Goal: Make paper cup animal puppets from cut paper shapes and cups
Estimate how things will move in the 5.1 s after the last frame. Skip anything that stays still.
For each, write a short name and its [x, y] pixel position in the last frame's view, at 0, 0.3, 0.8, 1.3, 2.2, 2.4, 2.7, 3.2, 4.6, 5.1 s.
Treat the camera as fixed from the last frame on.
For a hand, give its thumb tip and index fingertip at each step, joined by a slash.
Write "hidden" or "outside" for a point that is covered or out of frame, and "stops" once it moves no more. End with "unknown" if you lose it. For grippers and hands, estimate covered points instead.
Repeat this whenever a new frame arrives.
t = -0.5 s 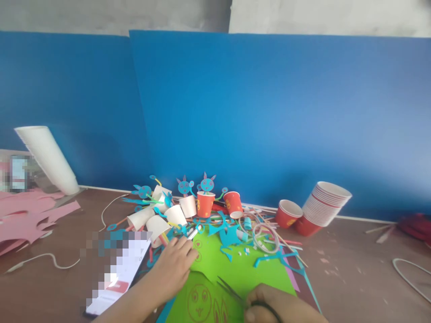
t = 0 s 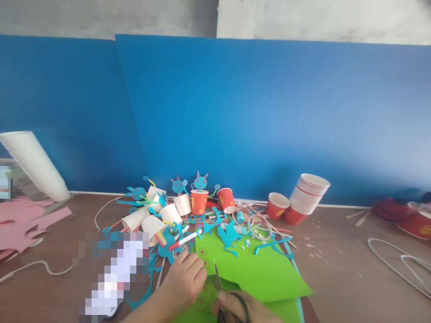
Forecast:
black-handled scissors: [226, 290] [218, 289] [217, 289] [216, 284] [220, 273] [221, 268] [217, 267] [217, 266] [221, 248] [215, 243]
large green paper sheet with drawings: [244, 278] [244, 278] [243, 277] [242, 276] [241, 266] [243, 257] [244, 261] [244, 261] [229, 268] [227, 263]
left hand: [204, 273]/[201, 281] [205, 277]/[204, 283] [205, 276]/[204, 282] [205, 277]/[207, 280] [202, 275]/[206, 279] [200, 272]/[205, 275] [198, 267]/[201, 274] [198, 267]/[201, 273] [190, 269]/[195, 275] [188, 271]/[193, 280]

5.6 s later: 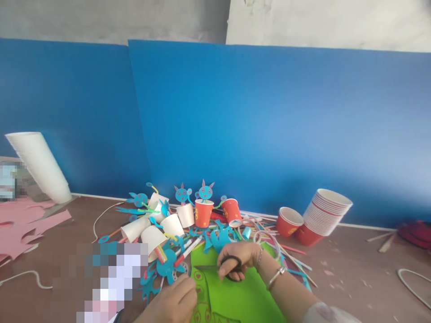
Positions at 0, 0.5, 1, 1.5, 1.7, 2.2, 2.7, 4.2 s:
black-handled scissors: [220, 267] [252, 247] [235, 270] [230, 274] [229, 272] [233, 268] [242, 264] [231, 274]
large green paper sheet with drawings: [237, 294] [270, 293] stops
small green paper piece with drawn circles: hidden [234, 264] [215, 241] [219, 247] [218, 246] [215, 253] [224, 257] [219, 252]
left hand: [189, 296]/[193, 315] [219, 278]/[226, 264] [220, 247]/[215, 246] [223, 252]/[217, 253] [223, 252]/[217, 253] [223, 255]/[216, 249] [230, 260]/[228, 259] [226, 256]/[225, 255]
right hand: [221, 275]/[224, 280] [239, 256]/[242, 248] [223, 273]/[226, 267] [218, 281]/[222, 275] [217, 281]/[223, 279] [221, 270]/[224, 275] [232, 261]/[231, 267] [222, 277]/[224, 283]

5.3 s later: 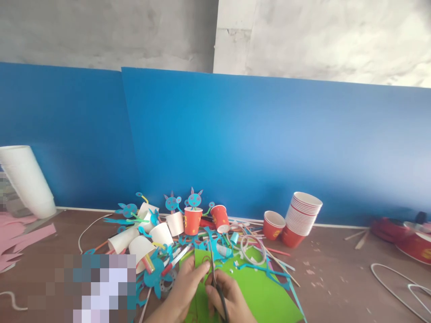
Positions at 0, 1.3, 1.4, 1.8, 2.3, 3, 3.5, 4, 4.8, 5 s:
left hand: [212, 263]/[210, 266] [210, 265]/[209, 267] [210, 262]/[209, 266] [210, 263]/[209, 267] [209, 266]/[211, 264] [209, 261]/[211, 256] [210, 260]/[209, 262] [210, 264]/[209, 265] [212, 265]/[208, 271] [212, 265]/[208, 271]

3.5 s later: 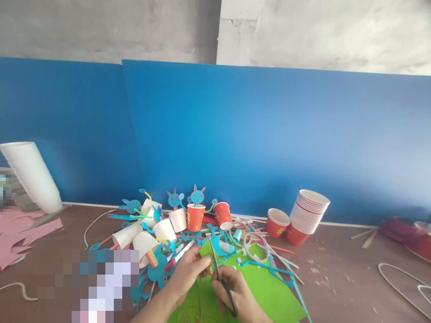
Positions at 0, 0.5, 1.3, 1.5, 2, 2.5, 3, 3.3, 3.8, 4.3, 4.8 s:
left hand: [213, 257]/[212, 259] [213, 261]/[212, 261] [215, 262]/[211, 268] [215, 262]/[211, 267] [214, 262]/[211, 266] [213, 264]/[211, 267] [213, 259]/[206, 267] [213, 260]/[206, 267] [212, 262]/[207, 266] stops
right hand: [207, 284]/[213, 287] [207, 286]/[213, 288] [207, 286]/[211, 286] [208, 283]/[212, 287] [207, 285]/[212, 287] [207, 285]/[213, 289] [209, 282]/[213, 268] stops

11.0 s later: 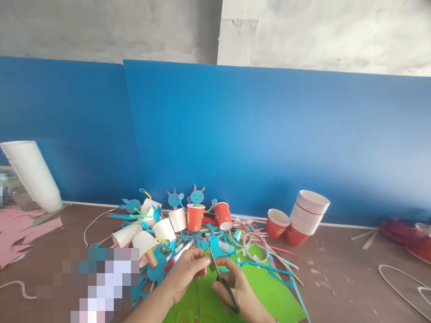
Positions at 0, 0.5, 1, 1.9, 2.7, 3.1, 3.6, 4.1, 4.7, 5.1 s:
black-handled scissors: [220, 277] [220, 277] [219, 277] [217, 282] [216, 289] [217, 293] [221, 274] stops
small green paper piece with drawn circles: [209, 258] [208, 257] [207, 257] [206, 260] [203, 265] [202, 272] [207, 254] [210, 258] stops
left hand: [213, 260]/[206, 267] [212, 261]/[205, 266] [211, 260]/[206, 264] [207, 267]/[202, 269] [203, 277]/[201, 280] [202, 285]/[197, 285] [210, 253]/[207, 257] [212, 259]/[207, 263] stops
right hand: [209, 284]/[213, 268] [209, 285]/[213, 268] [208, 284]/[213, 268] [208, 294]/[212, 274] [208, 305]/[209, 280] [212, 313]/[209, 287] [212, 280]/[213, 276] [210, 285]/[212, 283] stops

